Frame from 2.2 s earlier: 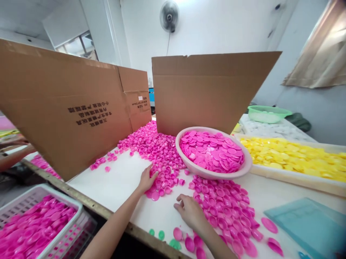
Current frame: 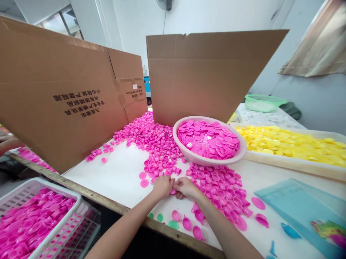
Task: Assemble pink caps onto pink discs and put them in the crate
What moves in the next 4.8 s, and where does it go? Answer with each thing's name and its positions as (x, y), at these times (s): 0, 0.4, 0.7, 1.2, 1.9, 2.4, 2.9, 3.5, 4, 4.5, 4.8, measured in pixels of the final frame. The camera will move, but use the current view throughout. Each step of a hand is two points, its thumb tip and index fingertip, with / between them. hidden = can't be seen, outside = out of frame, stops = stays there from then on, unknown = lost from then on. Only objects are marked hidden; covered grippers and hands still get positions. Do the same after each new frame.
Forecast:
pink disc: (144, 183) (144, 183) (144, 183) (144, 183) (156, 184) (169, 187) (169, 194) (170, 193) hidden hidden hidden
pink disc: (142, 176) (142, 176) (142, 176) (142, 176) (142, 176) (142, 176) (142, 176) (142, 176) (142, 176) (145, 177) (154, 178)
pink cap: hidden hidden hidden hidden hidden hidden hidden hidden (171, 183) (172, 192) (168, 186)
left hand: (172, 178)/(170, 183) (173, 178)/(173, 182) (174, 178)/(173, 183) (54, 196)/(45, 196) (153, 180)/(155, 183) (165, 182)/(166, 186) (170, 173)/(172, 172) (172, 174)/(172, 173) (56, 187)/(50, 184) (146, 177)/(146, 177) (153, 175)/(154, 177)
right hand: (173, 186)/(175, 187) (171, 190)/(176, 191) (170, 189)/(174, 189) (162, 185)/(159, 181) (167, 186)/(165, 181) (171, 184)/(171, 183) (171, 188)/(171, 189) (170, 188)/(171, 190) (172, 179)/(170, 173) (173, 190)/(172, 193) (170, 188)/(168, 182)

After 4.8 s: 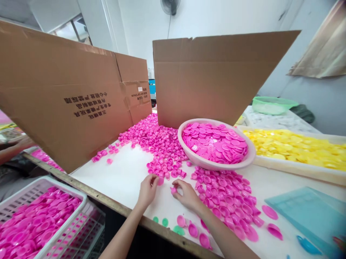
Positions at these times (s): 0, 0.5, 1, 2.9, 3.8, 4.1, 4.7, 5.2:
pink disc: (159, 181) (173, 189) (174, 189) hidden hidden hidden hidden hidden
left hand: (158, 178)/(159, 180) (171, 184)/(171, 187) (171, 183)/(170, 185) unknown
right hand: (175, 192)/(173, 186) (176, 187)/(175, 184) (175, 188)/(176, 190) (169, 195)/(167, 194) (184, 178)/(182, 174) (181, 175)/(179, 166) (179, 178)/(174, 170) (161, 172)/(161, 169)

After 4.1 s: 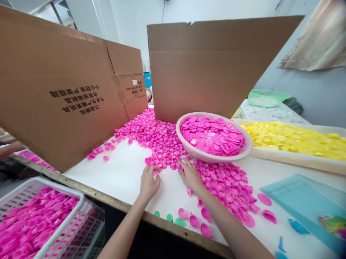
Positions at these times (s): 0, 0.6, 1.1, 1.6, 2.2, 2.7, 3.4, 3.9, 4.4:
pink disc: hidden (155, 172) (157, 172) (158, 180) (172, 180) (172, 186) (172, 184) hidden hidden
pink cap: hidden hidden (164, 166) (168, 176) (173, 182) (173, 187) (172, 186) hidden hidden
left hand: (158, 176)/(158, 170) (156, 173)/(155, 163) (155, 175)/(156, 173) (158, 183)/(158, 177) (170, 178)/(169, 175) (170, 170)/(169, 170) (172, 170)/(170, 173) unknown
right hand: (181, 169)/(178, 161) (178, 172)/(174, 165) (160, 167)/(160, 164) (168, 172)/(166, 174) (173, 176)/(173, 175) (171, 180)/(174, 182) (186, 169)/(190, 171) (199, 167)/(199, 164) (206, 186)/(202, 173)

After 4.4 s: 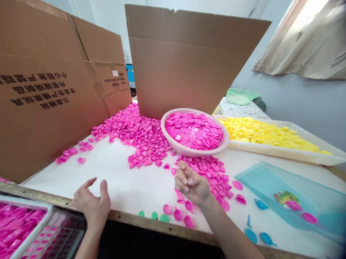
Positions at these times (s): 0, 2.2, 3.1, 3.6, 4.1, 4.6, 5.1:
handful of pink discs: hidden hidden (142, 178) (141, 188) stops
left hand: (109, 180)/(100, 177) (129, 181)/(128, 178) unknown
right hand: (188, 182)/(185, 170) (171, 144)/(174, 136) (143, 186)/(139, 175) (138, 192)/(141, 167) (181, 191)/(181, 171) (182, 170)/(178, 167) (191, 174)/(184, 168)

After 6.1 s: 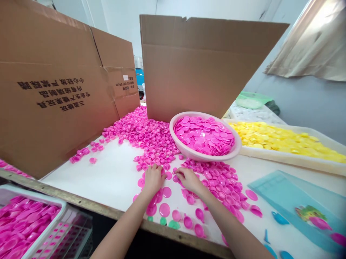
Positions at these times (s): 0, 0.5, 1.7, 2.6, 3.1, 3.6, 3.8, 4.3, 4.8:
pink disc: (163, 173) (170, 171) (174, 189) hidden hidden hidden hidden hidden hidden
pink cap: (175, 178) (177, 178) (175, 189) hidden hidden hidden hidden hidden hidden
pink disc: hidden hidden hidden hidden (155, 179) (176, 180) (176, 181) (176, 187) (178, 189)
pink cap: hidden hidden hidden (178, 171) (176, 182) (177, 182) (177, 183) (177, 187) (178, 189)
left hand: (166, 173)/(163, 169) (170, 170)/(171, 171) (173, 172)/(173, 171) (74, 198)/(67, 200) (156, 178)/(154, 178) (175, 175)/(175, 176) (175, 178)/(174, 178) (172, 172)/(172, 171) (179, 181)/(176, 173)
right hand: (178, 174)/(174, 174) (182, 171)/(178, 168) (174, 185)/(175, 183) (177, 169)/(176, 168) (177, 184)/(175, 176) (178, 177)/(177, 175) (178, 180)/(177, 179) (177, 186)/(177, 184) (176, 185)/(178, 183)

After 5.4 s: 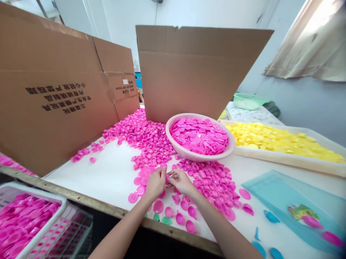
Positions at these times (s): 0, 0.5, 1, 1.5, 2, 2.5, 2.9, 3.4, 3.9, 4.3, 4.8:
pink disc: (168, 181) (156, 192) hidden hidden hidden hidden hidden hidden hidden hidden hidden
pink cap: (168, 183) (157, 193) hidden hidden hidden hidden hidden hidden hidden hidden hidden
pink disc: hidden hidden hidden (150, 173) (169, 180) (168, 187) (171, 190) (170, 188) hidden hidden hidden
pink cap: hidden hidden hidden (168, 182) (170, 182) (169, 187) (171, 190) (171, 189) hidden hidden hidden
pink disc: hidden hidden hidden hidden hidden hidden hidden hidden hidden (140, 173) (162, 176)
left hand: (165, 168)/(167, 176) (153, 181)/(154, 191) (87, 184)/(83, 181) (153, 171)/(155, 172) (168, 175)/(168, 178) (169, 167)/(169, 168) (169, 170)/(170, 168) (171, 168)/(170, 175) (58, 190)/(55, 193) (142, 171)/(138, 171) (162, 174)/(162, 175)
right hand: (167, 179)/(167, 178) (155, 191)/(155, 187) (175, 172)/(170, 166) (172, 173)/(168, 170) (169, 177)/(169, 177) (169, 184)/(170, 183) (169, 185)/(170, 183) (167, 182)/(166, 181) (180, 168)/(175, 163) (171, 181)/(167, 175) (168, 176)/(165, 173)

